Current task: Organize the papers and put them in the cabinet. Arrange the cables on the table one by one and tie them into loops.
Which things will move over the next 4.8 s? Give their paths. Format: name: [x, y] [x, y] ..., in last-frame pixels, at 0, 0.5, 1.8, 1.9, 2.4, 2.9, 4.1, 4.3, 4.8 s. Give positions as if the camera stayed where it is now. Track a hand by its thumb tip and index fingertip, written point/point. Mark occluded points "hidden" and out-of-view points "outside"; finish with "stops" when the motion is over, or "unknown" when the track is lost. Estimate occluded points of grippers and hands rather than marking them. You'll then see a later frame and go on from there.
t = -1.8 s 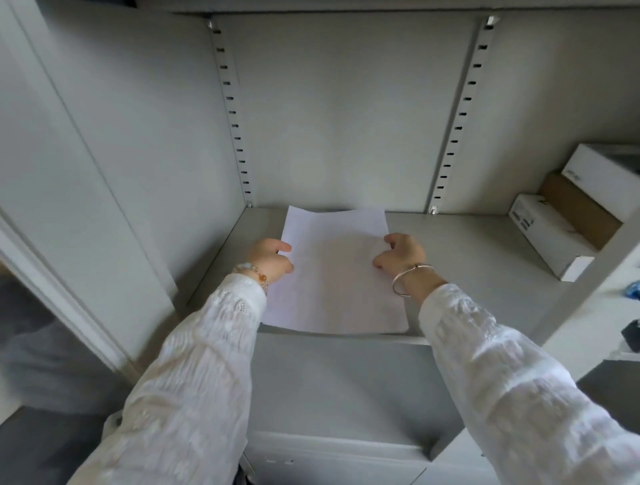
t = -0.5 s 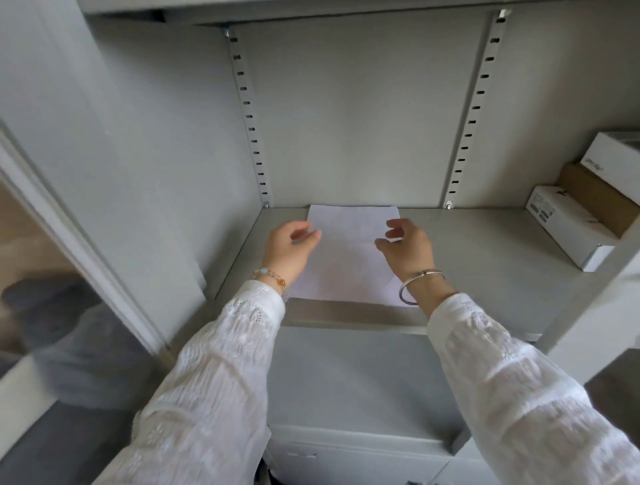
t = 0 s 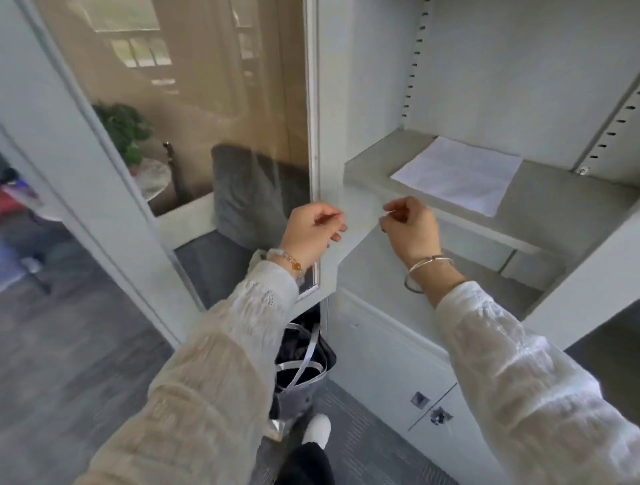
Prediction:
left hand: [339, 218]/[342, 220] outside outside outside unknown
right hand: [386, 222]/[384, 209] outside outside outside outside unknown

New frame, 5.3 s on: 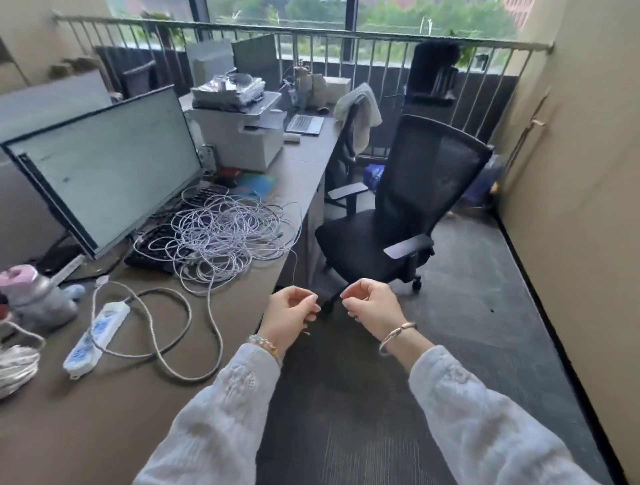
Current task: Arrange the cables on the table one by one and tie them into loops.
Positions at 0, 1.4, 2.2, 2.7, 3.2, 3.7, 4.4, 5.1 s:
white USB cable: hidden [292, 250] [276, 201] [239, 183] [230, 209] [231, 204] [202, 196] [189, 177]
left hand: [313, 298]/[315, 300] [295, 256]/[288, 255] [276, 199]/[278, 202] [256, 227]/[262, 228] [211, 201]/[217, 204] [226, 197]/[237, 196] [184, 190]/[192, 191] [160, 177]/[177, 176]
right hand: [346, 302]/[342, 299] [294, 252]/[296, 255] [282, 202]/[280, 206] [247, 150]/[246, 155] [256, 214]/[254, 221] [228, 196]/[234, 200] [247, 206]/[244, 204] [218, 172]/[222, 178]

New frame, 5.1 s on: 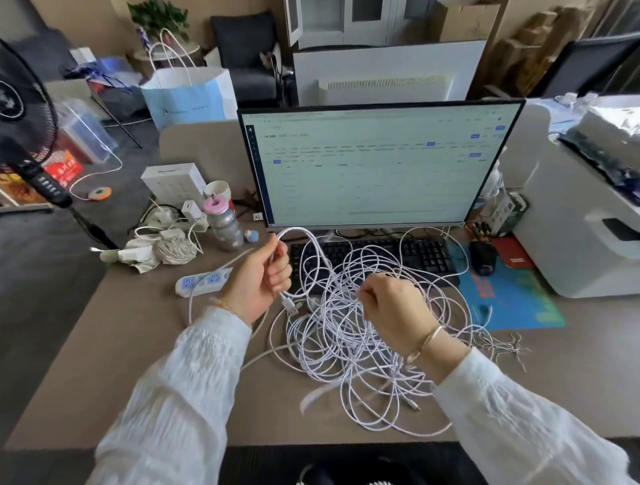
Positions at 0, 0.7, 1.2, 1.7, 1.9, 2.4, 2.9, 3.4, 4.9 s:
white USB cable: [308, 262] [326, 317] [331, 321] [336, 335] [337, 327] [305, 302] [300, 290] [322, 328] [328, 332]
left hand: [279, 235]/[284, 253] [332, 278]/[325, 293] [338, 288]/[328, 300] [344, 301]/[333, 315] [335, 292]/[320, 305] [283, 270]/[278, 286] [278, 263]/[280, 279] [325, 294]/[321, 316] [322, 299]/[307, 310]
right hand: [360, 286]/[361, 296] [342, 282]/[346, 281] [344, 288]/[348, 283] [341, 290]/[342, 286] [343, 316]/[350, 307] [379, 318]/[382, 318] [345, 345]/[355, 350] [314, 323]/[322, 317] [332, 317]/[337, 323]

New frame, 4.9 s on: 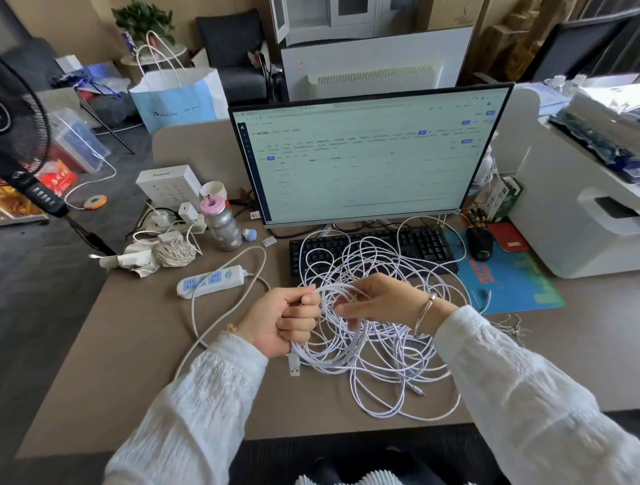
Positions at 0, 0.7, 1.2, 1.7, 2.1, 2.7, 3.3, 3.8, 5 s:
white USB cable: [330, 322] [260, 268] [308, 302] [318, 321] [335, 314] [339, 323] [247, 264] [276, 269] [328, 307]
left hand: [323, 289]/[308, 301] [232, 244]/[229, 259] [309, 279]/[305, 299] [334, 298]/[326, 323] [338, 287]/[325, 313] [332, 279]/[334, 302] [217, 229]/[219, 247] [250, 240]/[263, 259] [312, 264]/[309, 285]
right hand: [333, 307]/[339, 313] [377, 335]/[385, 348] [347, 269]/[351, 282] [331, 300]/[336, 300] [358, 269]/[353, 289] [352, 300]/[352, 305] [388, 307]/[393, 327] [327, 318]/[339, 336] [344, 287]/[350, 300]

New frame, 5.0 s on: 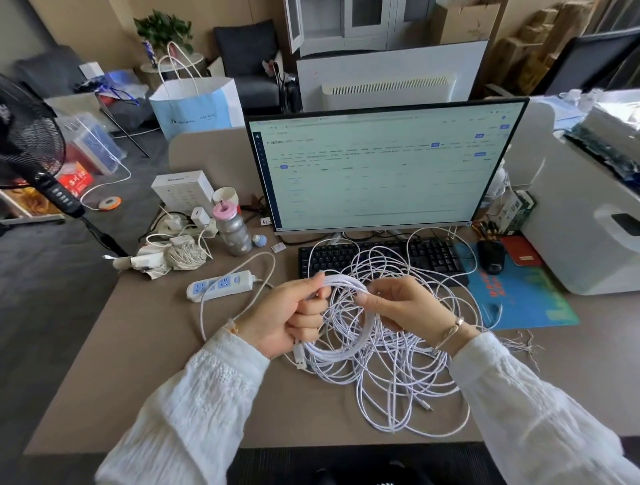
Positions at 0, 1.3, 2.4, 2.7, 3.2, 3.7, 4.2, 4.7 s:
white USB cable: [338, 318] [333, 323] [339, 324] [339, 317] [263, 263] [327, 284] [339, 316] [335, 315]
left hand: [324, 274]/[320, 294] [337, 282]/[324, 307] [333, 270]/[324, 293] [325, 272]/[329, 292] [235, 229]/[240, 245] [307, 251]/[307, 272] [340, 279]/[335, 311] [337, 280]/[328, 300]
right hand: [355, 298]/[360, 311] [339, 287]/[347, 289] [349, 315]/[342, 302] [355, 295]/[349, 305] [402, 316]/[402, 332] [351, 303]/[345, 299] [364, 279]/[368, 275] [364, 287]/[362, 285]

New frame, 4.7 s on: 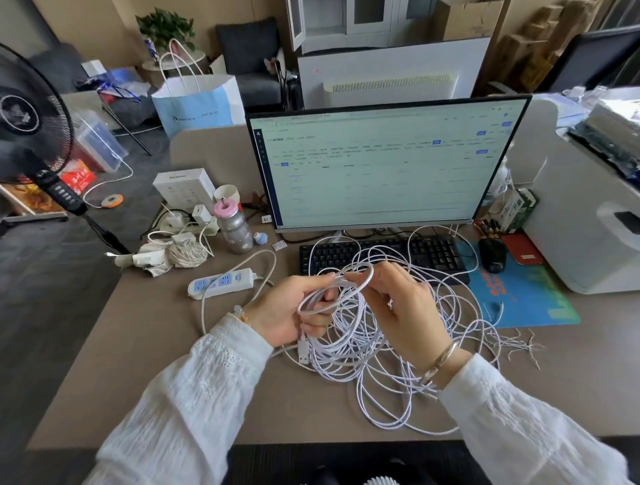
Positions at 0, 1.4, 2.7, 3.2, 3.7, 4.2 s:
white USB cable: [335, 312] [330, 323] [279, 276] [288, 282] [316, 285] [339, 321]
left hand: [337, 278]/[328, 297] [325, 286]/[314, 299] [249, 237]/[246, 262] [264, 244]/[261, 268] [301, 248]/[303, 285] [350, 303]/[326, 313]
right hand: [364, 284]/[362, 282] [374, 289]/[369, 288] [383, 311]/[391, 323] [372, 273]/[359, 274] [336, 301]/[321, 304] [354, 287]/[347, 283]

